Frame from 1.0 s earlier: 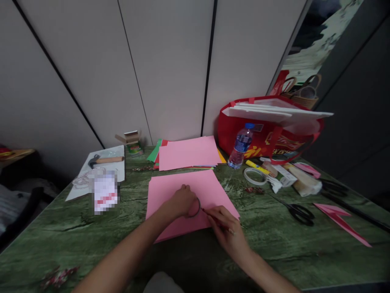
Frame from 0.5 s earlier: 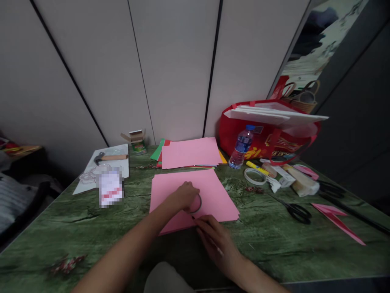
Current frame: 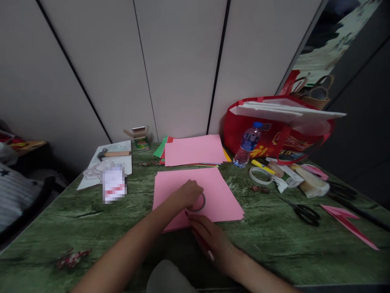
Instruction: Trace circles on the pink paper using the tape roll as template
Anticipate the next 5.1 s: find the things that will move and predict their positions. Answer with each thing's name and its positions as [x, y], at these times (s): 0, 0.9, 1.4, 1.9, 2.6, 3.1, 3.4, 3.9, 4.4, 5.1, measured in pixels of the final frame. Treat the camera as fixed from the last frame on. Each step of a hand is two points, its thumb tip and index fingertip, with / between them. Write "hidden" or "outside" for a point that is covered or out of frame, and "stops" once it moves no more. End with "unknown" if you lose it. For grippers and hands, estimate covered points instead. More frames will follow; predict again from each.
thin white tape roll: [196, 201] [197, 202] [196, 201] [196, 201] [196, 201] [194, 200] [194, 199] [194, 201] [194, 200] [165, 199]
red pencil: [199, 234] [209, 239] [211, 238] [185, 231] [197, 225] [203, 158] [191, 170] [180, 178] [195, 169] [195, 166]
right hand: [199, 233]/[186, 221] [214, 241]/[195, 228] [212, 237]/[196, 228] [184, 231]/[179, 221] [194, 227]/[187, 226] [198, 158]/[199, 162] [187, 166]/[190, 172] [178, 178]/[179, 181] [191, 166]/[194, 170] [191, 161]/[194, 167]

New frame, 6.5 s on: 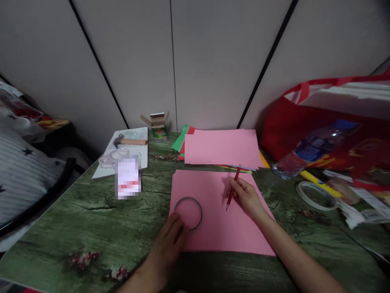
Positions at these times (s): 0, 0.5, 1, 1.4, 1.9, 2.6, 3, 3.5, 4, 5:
red pencil: [233, 187] [226, 179] [197, 176] [194, 179] [196, 179] [218, 185] [227, 206] [232, 241] [210, 270] [213, 176]
left hand: [179, 236]/[190, 228] [183, 227]/[195, 219] [195, 225]/[200, 211] [192, 224]/[201, 211] [194, 222]/[200, 211] [191, 221]/[200, 211] [195, 222]/[202, 217] [188, 220]/[199, 224] [188, 223]/[196, 217] [191, 220]/[198, 215]
right hand: [230, 179]/[234, 189] [225, 174]/[225, 181] [194, 172]/[195, 175] [190, 177]/[190, 176] [192, 176]/[194, 180] [212, 184]/[213, 189] [217, 203]/[217, 207] [223, 235]/[219, 239] [203, 262]/[193, 262] [209, 176]/[213, 170]

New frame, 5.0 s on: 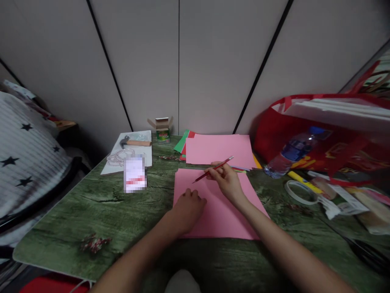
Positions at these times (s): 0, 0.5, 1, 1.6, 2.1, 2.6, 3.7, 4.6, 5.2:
thin white tape roll: hidden hidden hidden [191, 203] [192, 205] [185, 185] [177, 176] [170, 172] [183, 178]
red pencil: [213, 169] [169, 195] [165, 197] [191, 170] [258, 217] [247, 221] [242, 226] [271, 137] [222, 158]
pink paper sheet: [218, 202] [218, 202] [218, 202] [218, 202] [218, 202] [218, 202] [217, 201] [222, 142] [217, 146]
right hand: [209, 169]/[212, 165] [169, 199]/[160, 195] [167, 199]/[156, 198] [190, 169]/[187, 164] [251, 222]/[241, 210] [241, 233]/[232, 217] [233, 230]/[229, 217] [266, 126]/[264, 133] [221, 164]/[220, 163]

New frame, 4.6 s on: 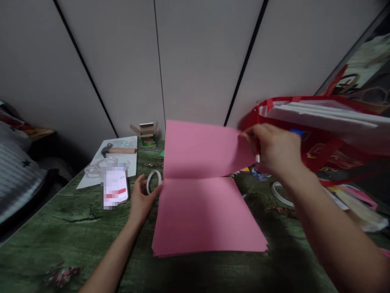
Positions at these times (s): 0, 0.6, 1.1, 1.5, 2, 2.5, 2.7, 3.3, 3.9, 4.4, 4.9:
thin white tape roll: [154, 183] [168, 189] [174, 196] [176, 198] [180, 196] stops
red pencil: [252, 145] [209, 164] [213, 170] [211, 180] [204, 178] [195, 184] [195, 184] [195, 184] [206, 173] [203, 173] [201, 165]
left hand: [161, 185]/[146, 175] [174, 198]/[162, 178] [181, 207]/[168, 180] [183, 209]/[170, 181] [184, 212]/[169, 178] [179, 207]/[162, 180] [179, 207]/[161, 180] [179, 206]/[162, 179] [179, 207]/[189, 203] [178, 207]/[188, 203] [178, 202]/[185, 196]
right hand: [245, 134]/[245, 140] [209, 171]/[207, 170] [209, 173]/[206, 172] [207, 184]/[202, 181] [199, 182]/[195, 180] [189, 188]/[186, 185] [189, 189]/[185, 185] [189, 188]/[186, 185] [202, 171]/[197, 170] [200, 172]/[194, 171] [195, 165]/[194, 168]

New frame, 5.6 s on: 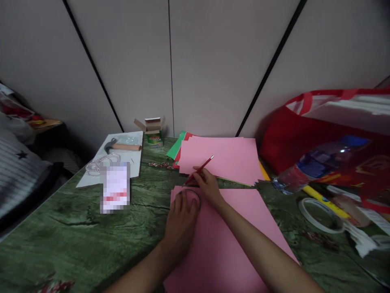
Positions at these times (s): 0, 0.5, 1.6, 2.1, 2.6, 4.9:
red pencil: [198, 171] [195, 172] [201, 173] [210, 177] [212, 181] [213, 235]
left hand: [186, 212]/[195, 200] [186, 210]/[193, 200] [190, 208]/[193, 196] [191, 207]/[193, 196] [192, 205]/[194, 200] [186, 208]/[196, 202]
right hand: [194, 173]/[193, 168] [191, 176]/[189, 169] [195, 175]/[197, 174] [203, 180]/[203, 180] [205, 184]/[203, 185] [209, 235]/[207, 243]

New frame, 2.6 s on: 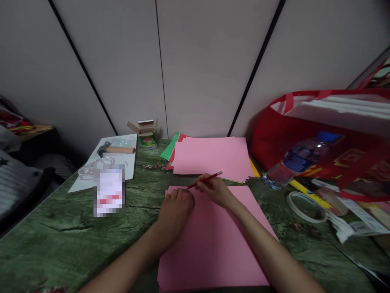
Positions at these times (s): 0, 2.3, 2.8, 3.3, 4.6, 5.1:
red pencil: [204, 181] [204, 232] [201, 233] hidden hidden hidden
right hand: [198, 184]/[195, 185] [200, 232]/[199, 239] [198, 235]/[193, 238] unknown

